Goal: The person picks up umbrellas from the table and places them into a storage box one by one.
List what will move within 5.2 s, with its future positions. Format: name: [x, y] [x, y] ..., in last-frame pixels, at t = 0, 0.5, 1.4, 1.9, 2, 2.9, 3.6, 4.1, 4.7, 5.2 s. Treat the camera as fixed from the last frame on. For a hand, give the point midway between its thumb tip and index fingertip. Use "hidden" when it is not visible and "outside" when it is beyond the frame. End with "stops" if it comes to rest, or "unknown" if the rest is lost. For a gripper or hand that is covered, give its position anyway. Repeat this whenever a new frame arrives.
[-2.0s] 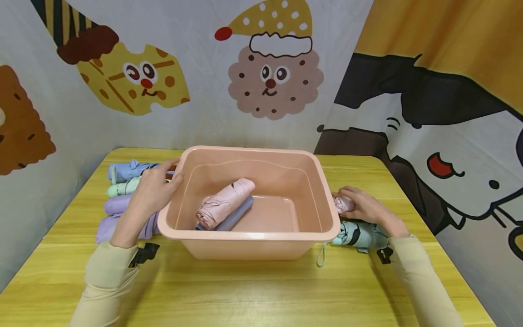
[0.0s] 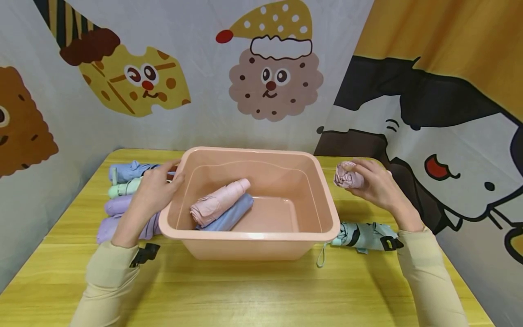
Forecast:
pink folded umbrella with black patches: [353, 177] [353, 170] [351, 158] [342, 149] [336, 146] [289, 142] [242, 162] [223, 174] [220, 188] [222, 193]
right hand: [351, 180] [350, 174] [345, 162] [333, 154] [327, 151] [279, 152] [232, 175] [213, 184] [205, 205] [204, 210]

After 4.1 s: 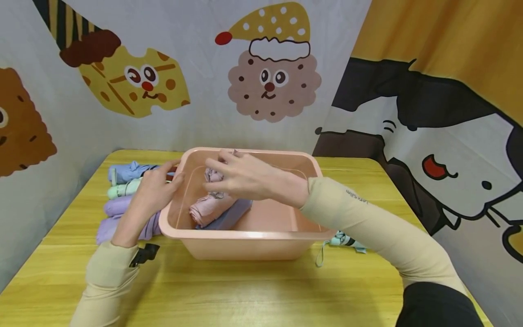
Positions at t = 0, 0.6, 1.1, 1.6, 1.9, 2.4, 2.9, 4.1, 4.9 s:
pink folded umbrella with black patches: [222, 173] [219, 187] [221, 192] [222, 192] [228, 213] [269, 223] stops
teal folded umbrella with black patches: [351, 242] [351, 242] [351, 242] [351, 242] [351, 242] [351, 242] [351, 242] [358, 233] [359, 234]
right hand: [212, 183] [204, 203] [203, 209] [205, 208] [213, 207] [238, 183] [296, 172] [345, 235] [348, 237]

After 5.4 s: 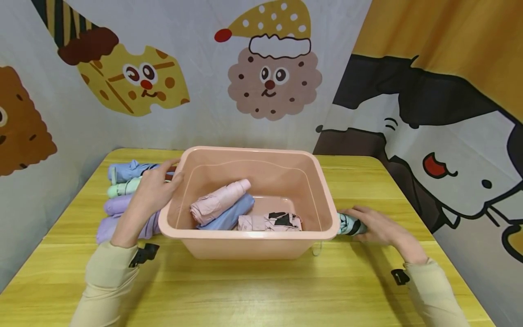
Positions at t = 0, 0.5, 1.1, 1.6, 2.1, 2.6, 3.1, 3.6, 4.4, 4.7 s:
teal folded umbrella with black patches: [359, 224] [358, 210] [359, 194] [356, 179] [352, 169] [331, 158] [301, 154] [277, 154] [243, 165] [232, 174]
right hand: [349, 226] [351, 210] [354, 194] [351, 179] [348, 169] [325, 159] [293, 156] [268, 157] [231, 168] [217, 178]

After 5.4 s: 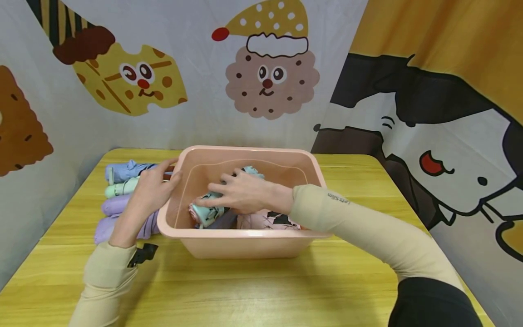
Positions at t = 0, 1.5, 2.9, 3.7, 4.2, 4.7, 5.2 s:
teal folded umbrella with black patches: [223, 199] [240, 211] stops
light blue folded umbrella with round handle: [136, 171] [136, 171] [136, 171] [150, 170] [147, 171] [146, 168] [143, 157]
left hand: [180, 163] [180, 164] [150, 145] [151, 167] [153, 168] [153, 166] [151, 155]
right hand: [210, 206] [245, 186] [318, 170] stops

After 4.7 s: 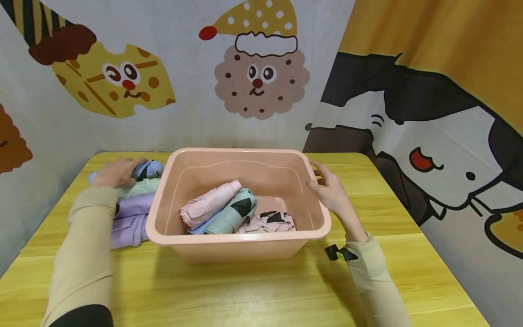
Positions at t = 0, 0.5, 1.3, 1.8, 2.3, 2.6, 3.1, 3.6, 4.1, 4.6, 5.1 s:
light blue folded umbrella with round handle: [132, 172] [127, 160] [131, 132] [153, 121] [201, 134] [230, 146] [265, 169] [275, 180] [274, 199] [276, 208] [275, 208]
left hand: [140, 170] [138, 158] [150, 134] [177, 129] [224, 143] [253, 162] [278, 186] [284, 200] [280, 215] [277, 209] [267, 166]

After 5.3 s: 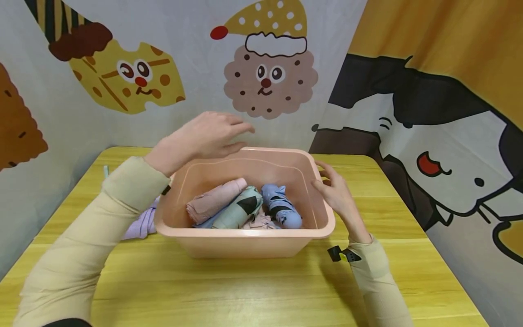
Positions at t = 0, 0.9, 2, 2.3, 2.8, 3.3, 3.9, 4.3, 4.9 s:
mint green folded umbrella: [131, 183] [131, 183] [140, 181] [140, 180] [140, 181] [139, 180] [139, 174] [136, 165] [135, 144]
left hand: [249, 141] [167, 154] [150, 180] [150, 180] [149, 180] [148, 177] [148, 173] [146, 165] [147, 146]

